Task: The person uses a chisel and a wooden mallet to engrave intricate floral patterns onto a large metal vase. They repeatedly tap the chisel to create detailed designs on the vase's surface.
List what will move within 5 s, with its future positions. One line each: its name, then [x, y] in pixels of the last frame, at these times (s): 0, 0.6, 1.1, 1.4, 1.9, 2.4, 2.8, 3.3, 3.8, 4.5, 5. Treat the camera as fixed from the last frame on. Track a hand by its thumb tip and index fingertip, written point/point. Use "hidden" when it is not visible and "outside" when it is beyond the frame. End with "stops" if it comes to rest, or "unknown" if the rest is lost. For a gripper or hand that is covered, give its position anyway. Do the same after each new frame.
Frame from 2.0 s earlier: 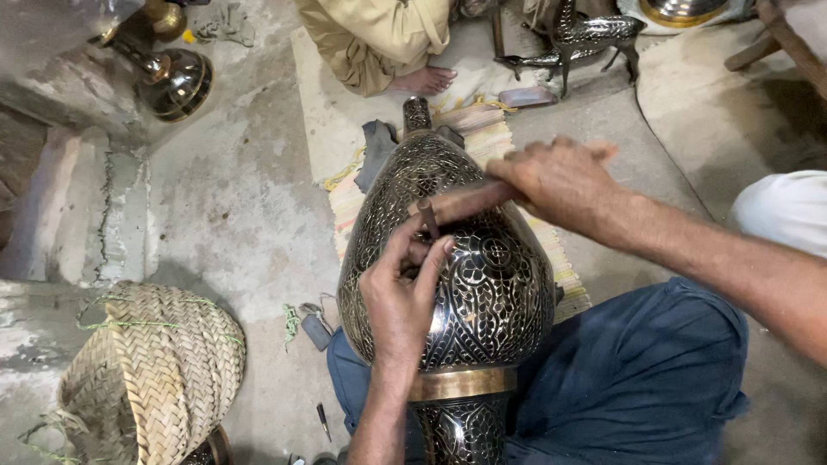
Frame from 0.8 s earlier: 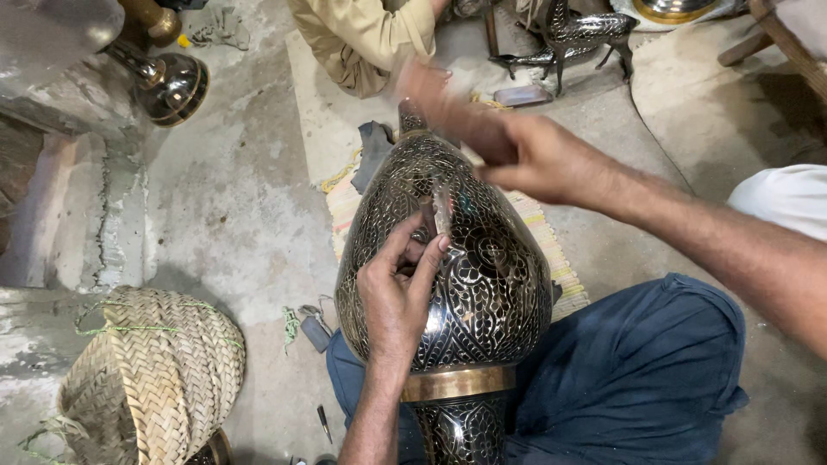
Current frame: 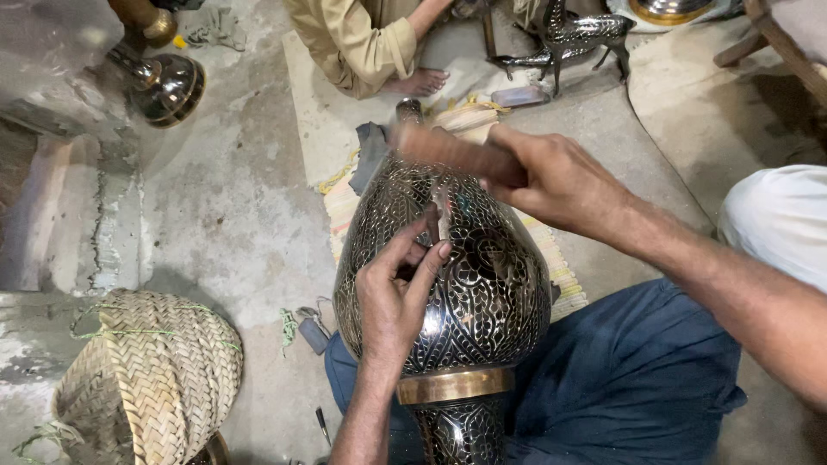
wooden mallet stick: [485, 160] [545, 212] [561, 189] [537, 217] [540, 224] [586, 216] [573, 234] [584, 216] [552, 239] [555, 231] [551, 174]
small metal chisel: [443, 225] [459, 242] [461, 242] [460, 243] [460, 245] [463, 242] [465, 241] [466, 236] [463, 242] [454, 237] [445, 226]
left hand: [444, 252]/[429, 225] [460, 260]/[462, 229] [464, 260]/[470, 227] [462, 258]/[467, 228] [461, 259]/[467, 230] [459, 260]/[466, 226] [464, 260]/[474, 222] [460, 259]/[470, 225] [461, 260]/[468, 225] [454, 253]/[464, 223] [449, 245]/[449, 215]
right hand: [495, 190]/[498, 169] [558, 226]/[558, 200] [538, 223]/[536, 189] [552, 236]/[550, 206] [559, 239]/[558, 205] [561, 236]/[578, 201] [565, 250]/[580, 227] [557, 252]/[572, 222] [562, 261]/[572, 235] [571, 248]/[581, 229] [543, 188]/[551, 162]

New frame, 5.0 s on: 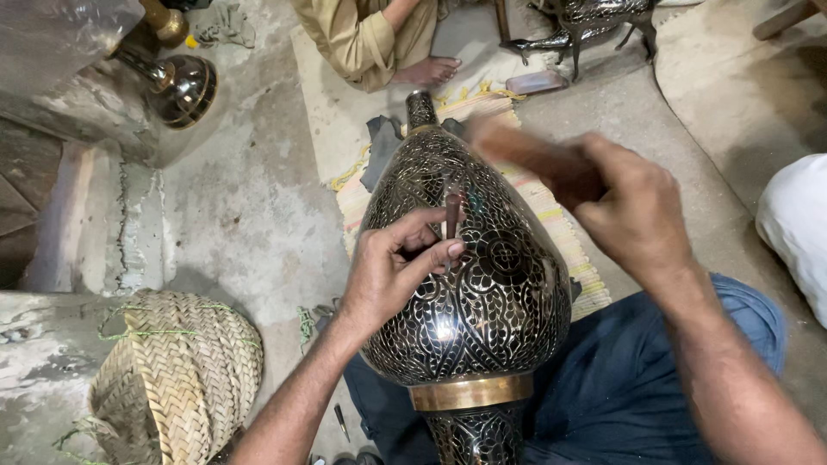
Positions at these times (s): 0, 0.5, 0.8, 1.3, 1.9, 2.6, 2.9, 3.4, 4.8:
wooden mallet stick: [562, 168] [534, 200] [541, 194] [559, 174] [539, 205] [549, 197] [549, 205] [542, 210] [580, 189]
left hand: [454, 246]/[454, 214] [455, 246]/[455, 216] [456, 246]/[456, 214] [457, 247]/[459, 214] [458, 247]/[464, 213] [456, 248]/[464, 212] [457, 247]/[468, 211] [458, 246]/[463, 213] [461, 252]/[475, 218]
right hand: [554, 183]/[562, 154] [550, 220]/[544, 185] [555, 204]/[553, 181] [541, 202]/[549, 170] [558, 224]/[562, 194] [553, 223]/[559, 193] [556, 230]/[559, 203] [563, 229]/[565, 199] [555, 230]/[568, 205]

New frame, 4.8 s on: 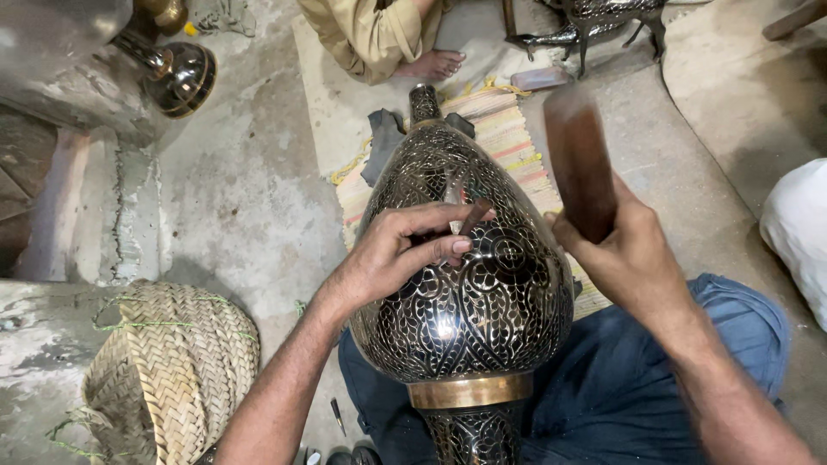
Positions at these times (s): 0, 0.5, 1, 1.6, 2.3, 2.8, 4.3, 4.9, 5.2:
wooden mallet stick: [585, 187] [542, 208] [528, 181] [529, 154] [534, 142] [525, 181] [537, 184] [529, 198] [557, 171]
small metal chisel: [467, 227] [460, 232] [438, 222] [437, 216] [440, 216] [442, 220] [444, 222] stops
left hand: [464, 249]/[479, 215] [459, 252]/[471, 218] [444, 237]/[447, 205] [443, 232]/[448, 208] [445, 235]/[450, 206] [446, 239]/[446, 214] [446, 239]/[457, 210] stops
right hand: [560, 228]/[573, 203] [563, 236]/[572, 214] [552, 185]/[549, 171] [531, 189]/[536, 161] [518, 178]/[521, 130] [548, 198]/[545, 175] [554, 201]/[555, 179] [549, 211]/[549, 181] [527, 212]/[537, 169]

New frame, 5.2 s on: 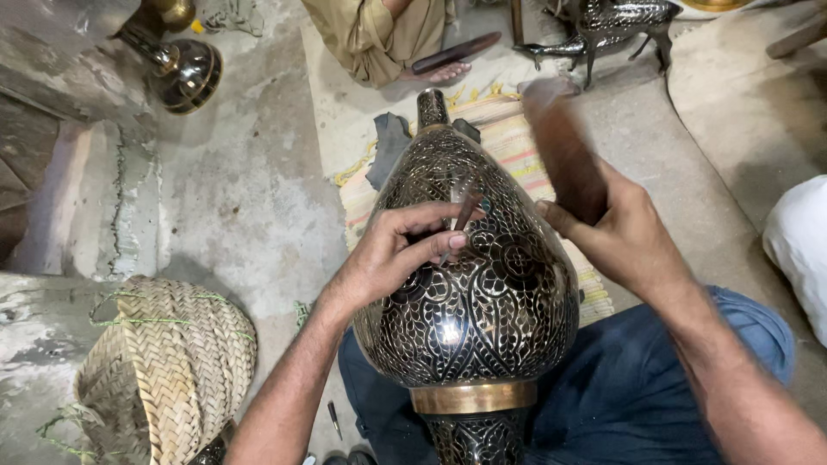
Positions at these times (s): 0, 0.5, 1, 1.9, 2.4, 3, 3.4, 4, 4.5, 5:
wooden mallet stick: [575, 174] [555, 196] [546, 213] [544, 205] [509, 165] [510, 138] [512, 149] [512, 150] [506, 153] [519, 139]
small metal chisel: [460, 225] [462, 222] [461, 228] [458, 224] [434, 203] [442, 206] stops
left hand: [460, 242]/[471, 213] [462, 242]/[478, 216] [461, 244]/[477, 218] [456, 242]/[470, 218] [444, 210]/[440, 190] [451, 217]/[447, 197] [453, 217]/[449, 200] [454, 216]/[448, 195] [455, 214]/[450, 195] [456, 214]/[455, 193]
right hand: [542, 214]/[554, 172] [561, 225]/[571, 203] [554, 234]/[565, 215] [563, 234]/[570, 199] [525, 174]/[520, 153] [519, 165]/[523, 146] [532, 171]/[524, 153] [529, 175]/[515, 141] [526, 175]/[522, 153] [528, 169]/[528, 150]

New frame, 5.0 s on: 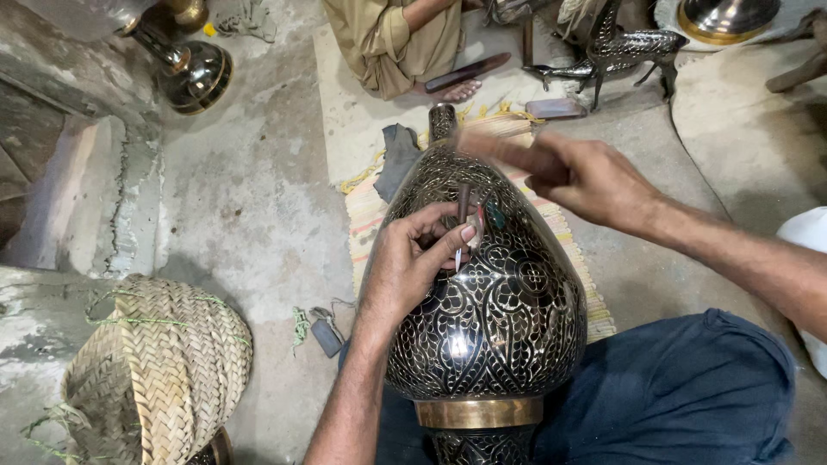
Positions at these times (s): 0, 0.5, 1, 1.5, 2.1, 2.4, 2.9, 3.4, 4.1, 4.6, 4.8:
wooden mallet stick: [532, 160] [551, 145] [551, 148] [531, 184] [548, 142] [524, 186] [516, 166] [505, 68] [498, 125] [499, 108] [499, 124]
small metal chisel: [461, 222] [462, 223] [463, 220] [462, 224] [460, 224] [459, 229] [446, 207] [449, 205] [452, 208] stops
left hand: [472, 231]/[471, 209] [471, 232]/[473, 213] [471, 233]/[475, 212] [471, 235]/[472, 213] [468, 236]/[473, 211] [463, 243]/[466, 219] [456, 211]/[445, 205] [459, 208]/[445, 193] stops
right hand: [541, 190]/[541, 171] [529, 180]/[532, 158] [535, 191]/[541, 177] [543, 203]/[541, 182] [524, 188]/[532, 168] [541, 206]/[543, 180] [525, 171]/[517, 154] [493, 115]/[494, 91] [517, 146]/[516, 132] [507, 149]/[511, 127] [512, 157]/[515, 132]

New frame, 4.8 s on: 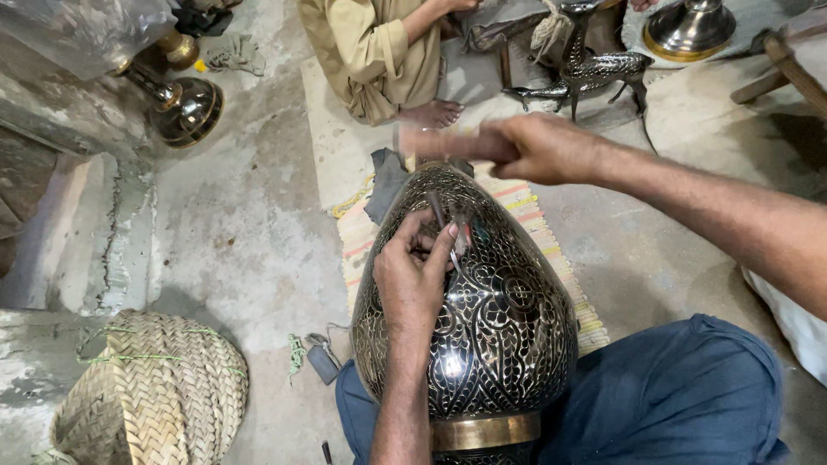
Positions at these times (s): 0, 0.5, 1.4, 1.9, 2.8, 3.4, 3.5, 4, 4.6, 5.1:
wooden mallet stick: [481, 146] [491, 142] [497, 148] [495, 183] [501, 156] [501, 191] [507, 169] [513, 168] [502, 196] [504, 190]
small metal chisel: [443, 229] [445, 230] [448, 229] [451, 232] [454, 230] [454, 235] stops
left hand: [453, 230]/[437, 217] [453, 233]/[438, 217] [459, 236]/[443, 218] [463, 236]/[451, 219] [463, 240]/[451, 219] [464, 242]/[454, 222] [466, 242]/[454, 219] [466, 243]/[453, 220] [466, 245]/[460, 224] [468, 247]/[463, 226]
right hand: [494, 176]/[496, 153] [484, 182]/[490, 170] [493, 188]/[500, 173] [512, 212]/[504, 188] [499, 199]/[497, 181] [511, 220]/[499, 197] [502, 200]/[490, 165] [506, 197]/[501, 156] [508, 225]/[502, 202] [509, 210]/[512, 189]

